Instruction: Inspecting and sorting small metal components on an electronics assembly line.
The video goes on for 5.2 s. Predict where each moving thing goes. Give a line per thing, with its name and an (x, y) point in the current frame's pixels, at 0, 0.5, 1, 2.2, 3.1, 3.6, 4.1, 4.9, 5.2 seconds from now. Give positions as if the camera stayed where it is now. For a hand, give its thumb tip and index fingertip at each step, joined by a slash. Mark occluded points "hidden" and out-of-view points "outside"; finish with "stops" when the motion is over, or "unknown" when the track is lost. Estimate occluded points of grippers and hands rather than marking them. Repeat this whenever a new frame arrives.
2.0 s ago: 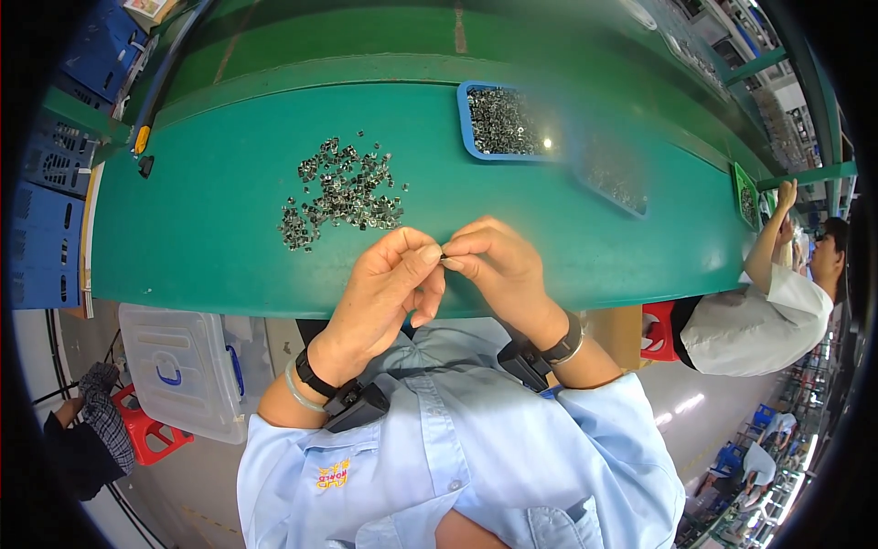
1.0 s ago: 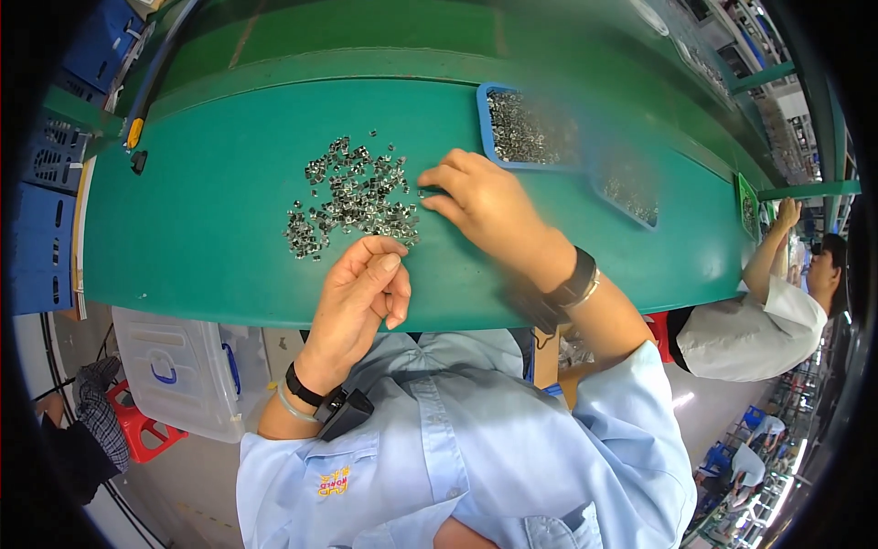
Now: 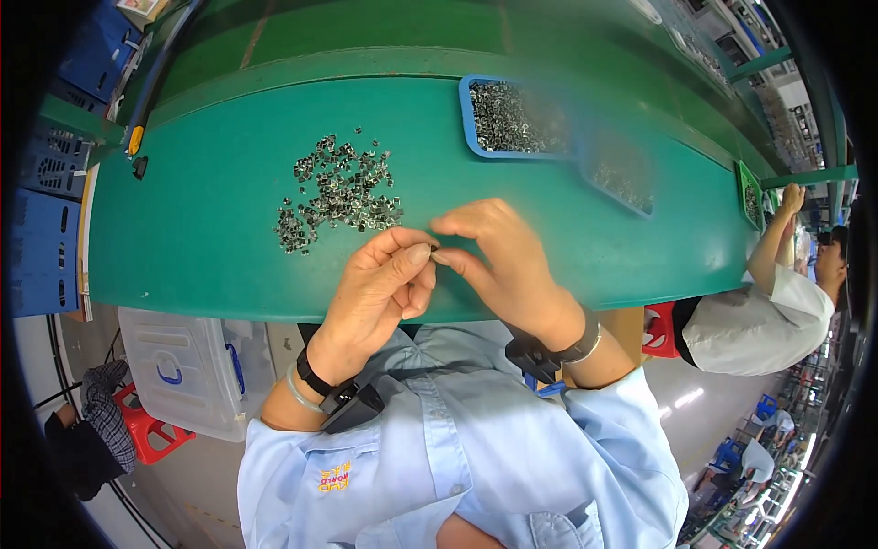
small black and silver metal component: (434, 248) (434, 248) (432, 254) (436, 255) (437, 270) (445, 262) (452, 253) hidden hidden
right hand: (442, 257)/(435, 220) (440, 257)/(440, 238) (442, 260)/(445, 242) (440, 266)/(444, 252) (442, 273)/(447, 262) (447, 268)/(452, 256) (451, 261)/(456, 253) (425, 214)/(422, 201) (428, 224)/(424, 214)

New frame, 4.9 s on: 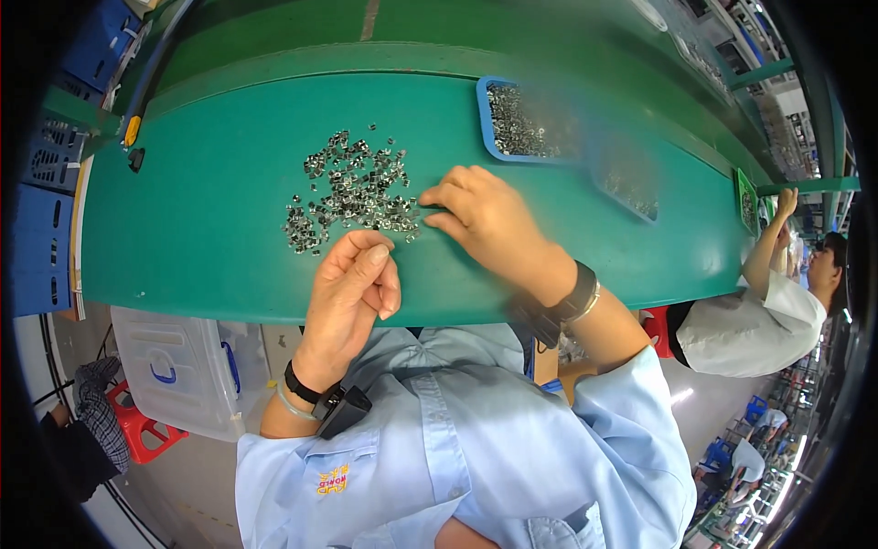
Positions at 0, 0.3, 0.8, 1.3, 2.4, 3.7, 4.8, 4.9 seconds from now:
small black and silver metal component: (418, 209) (431, 221) (442, 221) (442, 235) (450, 260) (456, 269) hidden hidden
left hand: (375, 247)/(388, 245) (401, 239)/(413, 240) (428, 215)/(442, 225) (427, 229)/(443, 237) (436, 255)/(439, 263) (443, 260)/(446, 268) (374, 242)/(391, 240) (360, 241)/(375, 238)
right hand: (440, 216)/(437, 203) (445, 227)/(441, 216) (454, 231)/(453, 216) (453, 244)/(455, 227) (457, 267)/(460, 253) (461, 273)/(467, 263) (561, 149)/(566, 140) (525, 171)/(528, 158)

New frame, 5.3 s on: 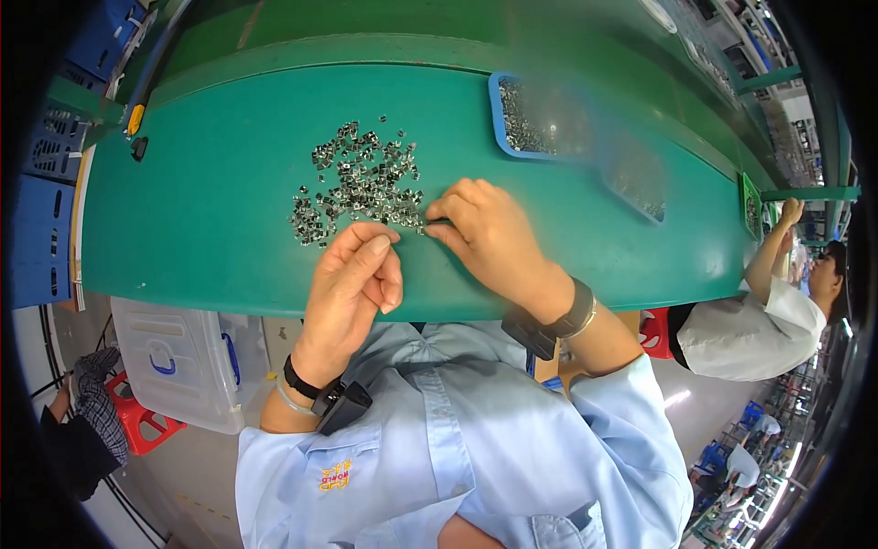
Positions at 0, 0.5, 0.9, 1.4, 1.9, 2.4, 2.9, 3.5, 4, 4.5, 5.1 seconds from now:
small black and silver metal component: (424, 222) (456, 250) (456, 261) (454, 259) (462, 262) (466, 268) (463, 274) (474, 260) hidden hidden hidden
small black and silver metal component: hidden hidden hidden hidden hidden hidden hidden hidden hidden (427, 221) (446, 235)
left hand: (377, 238)/(394, 237) (442, 238)/(457, 247) (442, 252)/(459, 258) (441, 252)/(452, 259) (450, 256)/(455, 266) (446, 258)/(458, 264) (447, 259)/(450, 270) (457, 252)/(469, 258) (388, 237)/(400, 234) (370, 239)/(385, 235) (423, 241)/(432, 242)
right hand: (435, 235)/(442, 216) (464, 261)/(472, 241) (460, 275)/(468, 254) (465, 270)/(468, 258) (467, 274)/(474, 261) (470, 278)/(478, 263) (465, 277)/(472, 268) (473, 267)/(480, 258) (582, 145)/(588, 139) (440, 229)/(440, 214) (456, 242)/(457, 225)

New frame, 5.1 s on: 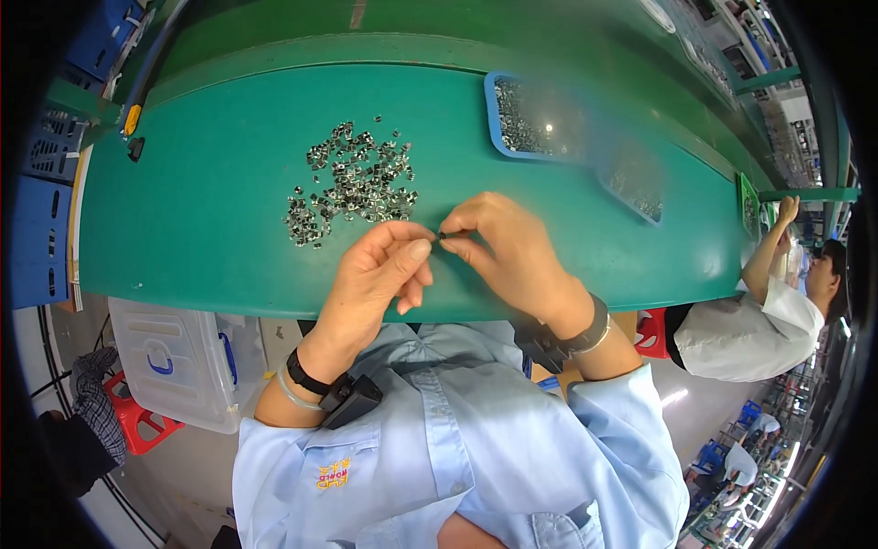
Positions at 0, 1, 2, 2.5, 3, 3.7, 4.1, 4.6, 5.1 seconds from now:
small black and silver metal component: (440, 236) (446, 253) (450, 261) (453, 267) (457, 272) (452, 267) (449, 256) (442, 257) (439, 267)
left hand: (418, 242)/(426, 243) (428, 251)/(450, 251) (439, 252)/(445, 259) (442, 257)/(441, 267) (434, 263)/(445, 272) (438, 257)/(444, 268) (432, 252)/(453, 253) (425, 256)/(431, 251) (428, 275)/(426, 267)
right hand: (451, 243)/(452, 227) (457, 262)/(461, 247) (459, 267)/(463, 256) (459, 274)/(462, 263) (460, 282)/(468, 270) (458, 276)/(464, 267) (459, 264)/(463, 255) (457, 268)/(459, 255) (452, 276)/(454, 264)

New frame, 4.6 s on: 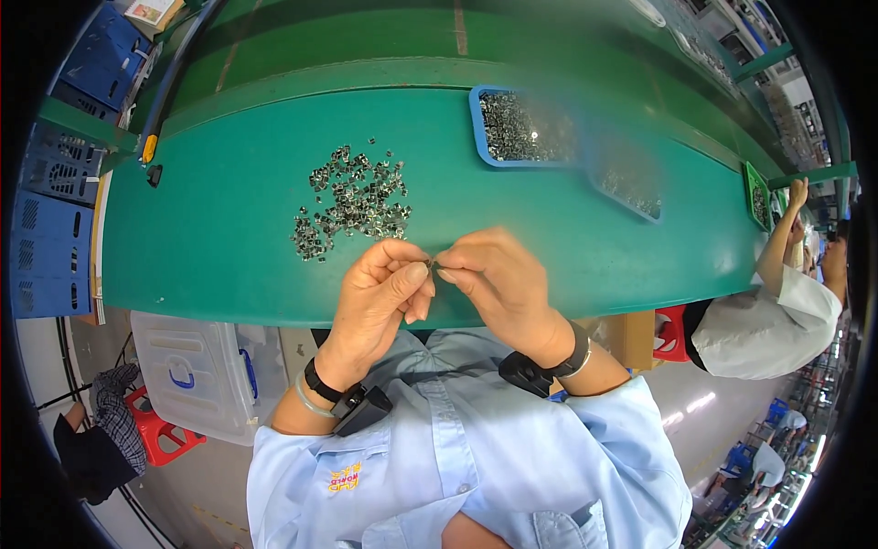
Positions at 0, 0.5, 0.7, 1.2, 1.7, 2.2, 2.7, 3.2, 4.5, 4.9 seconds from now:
small black and silver metal component: hidden hidden hidden hidden hidden hidden (401, 242) (436, 260) (440, 277) (438, 272)
left hand: (416, 264)/(423, 259) (421, 281)/(419, 273) (423, 280)/(418, 273) (421, 274)/(420, 269) (426, 263)/(442, 264) (373, 253)/(389, 247) (351, 257)/(367, 251) (421, 258)/(429, 257) (427, 268)/(432, 275) (427, 267)/(429, 274)
right hand: (447, 273)/(447, 261) (444, 282)/(443, 270) (444, 282)/(443, 270) (445, 277)/(442, 265) (452, 275)/(453, 260) (567, 161)/(571, 154) (414, 248)/(415, 236) (441, 270)/(438, 256) (452, 280)/(453, 270) (449, 283)/(450, 269)

